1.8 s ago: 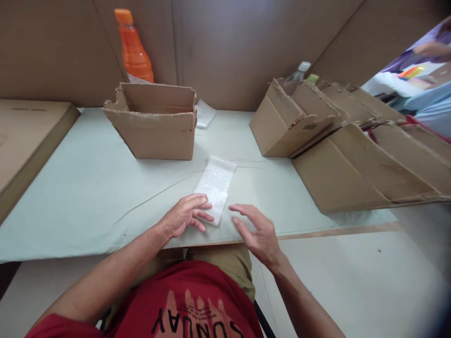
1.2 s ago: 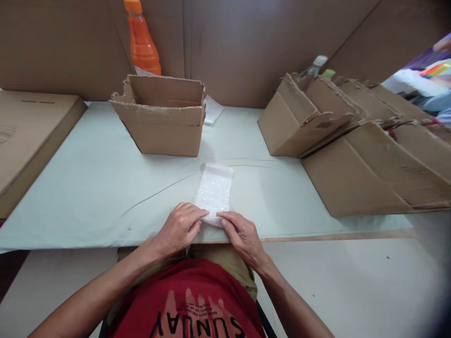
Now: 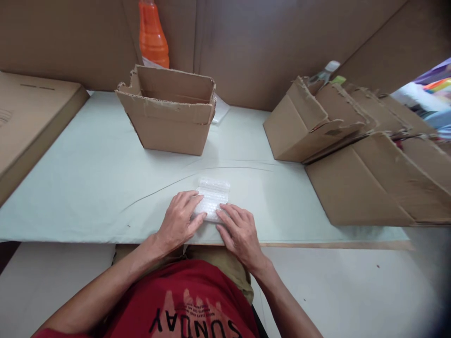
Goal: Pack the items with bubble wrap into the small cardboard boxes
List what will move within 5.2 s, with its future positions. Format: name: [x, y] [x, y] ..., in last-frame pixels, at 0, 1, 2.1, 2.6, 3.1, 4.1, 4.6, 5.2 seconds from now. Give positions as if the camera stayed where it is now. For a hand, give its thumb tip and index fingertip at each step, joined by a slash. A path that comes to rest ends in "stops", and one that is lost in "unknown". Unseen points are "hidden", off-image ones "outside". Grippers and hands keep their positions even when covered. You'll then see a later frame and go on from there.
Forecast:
bubble wrap sheet: [212, 199] [208, 200] [202, 218] [202, 214] [197, 199] [184, 184] [189, 208] [193, 178]
left hand: [202, 212]/[205, 199] [191, 218]/[191, 210] [198, 223]/[197, 204] [193, 210]/[192, 205] [186, 193]/[188, 190] [180, 177]/[183, 173] [182, 206]/[196, 196] [191, 197]/[193, 173]
right hand: [221, 224]/[214, 213] [218, 210]/[212, 200] [210, 222]/[209, 215] [210, 216]/[206, 209] [204, 196]/[202, 193] [209, 190]/[205, 189] [192, 204]/[188, 181] [190, 186]/[189, 178]

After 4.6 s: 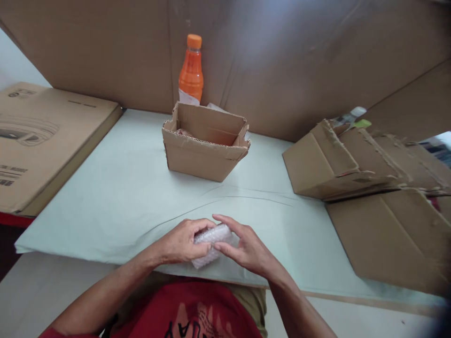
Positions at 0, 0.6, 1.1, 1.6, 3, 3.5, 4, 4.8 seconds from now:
bubble wrap sheet: [211, 244] [218, 212] [265, 122] [205, 137] [208, 138] [209, 133] stops
small open cardboard box with packets: [206, 143] [206, 143] [206, 143] [206, 143] [206, 143] [206, 143] [206, 143] [224, 172]
left hand: [206, 244]/[220, 233] [215, 233]/[219, 210] [203, 202]/[213, 193] [203, 204]/[211, 201] [203, 205]/[212, 202] [204, 202]/[212, 201] [198, 197]/[206, 195] [193, 209]/[184, 182]
right hand: [217, 244]/[213, 216] [217, 225]/[214, 213] [265, 132]/[262, 122] [216, 137]/[214, 138] [221, 139]/[222, 140] unknown

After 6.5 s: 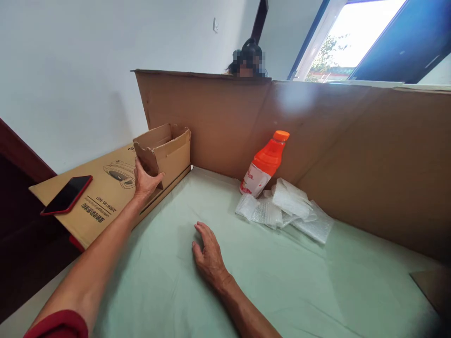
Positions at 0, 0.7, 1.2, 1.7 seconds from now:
small open cardboard box with packets: [163, 155] [176, 156] stops
small cardboard box with red snack packs: [433, 289] [433, 289] [433, 289] outside
left hand: [162, 174]/[139, 154] [176, 199]/[160, 182] [205, 255]/[199, 234] outside
right hand: [197, 243]/[194, 224] [198, 239]/[194, 226] [203, 293]/[205, 282] outside

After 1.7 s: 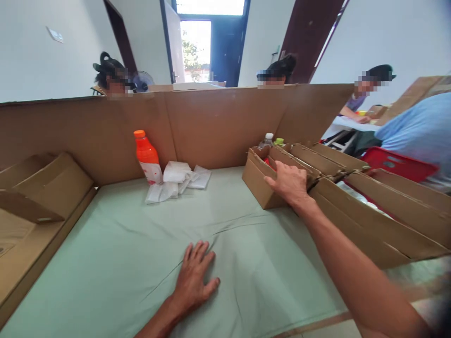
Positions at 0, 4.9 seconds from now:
right hand: [267, 176]/[273, 166] [236, 199]/[232, 199]

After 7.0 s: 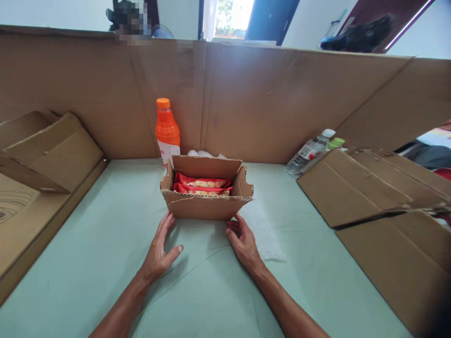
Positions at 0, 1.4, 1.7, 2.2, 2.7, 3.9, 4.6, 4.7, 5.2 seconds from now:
second bubble wrap sheet: [264, 233] [261, 230] [263, 255] [264, 316] [258, 294] [253, 323] [250, 308] [249, 314] outside
left hand: [180, 243]/[171, 214] [177, 256]/[175, 236] [203, 315]/[210, 288] [233, 321]/[238, 305] [230, 302]/[232, 278] outside/[240, 315] [225, 324]/[218, 294] [232, 333]/[225, 299] outside/[253, 331]
right hand: [228, 228]/[231, 212] [272, 264]/[260, 256] [269, 280]/[258, 277] [299, 330]/[288, 315] [263, 334]/[250, 315] outside/[246, 323] [255, 315]/[247, 301] [253, 317]/[247, 304] outside/[245, 306]

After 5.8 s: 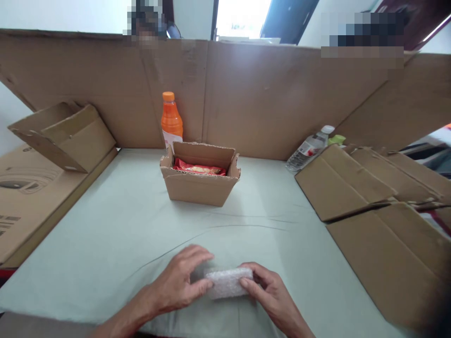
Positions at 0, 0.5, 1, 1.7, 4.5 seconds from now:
second bubble wrap sheet: [229, 283] [278, 179] [218, 185] [217, 179] hidden
left hand: [205, 274]/[213, 259] [176, 192]/[188, 181] [177, 192]/[186, 184] [175, 191]/[168, 176] unknown
right hand: [242, 276]/[238, 277] [284, 178]/[284, 173] [222, 179]/[220, 186] [226, 198]/[228, 190] [193, 251]/[193, 248]

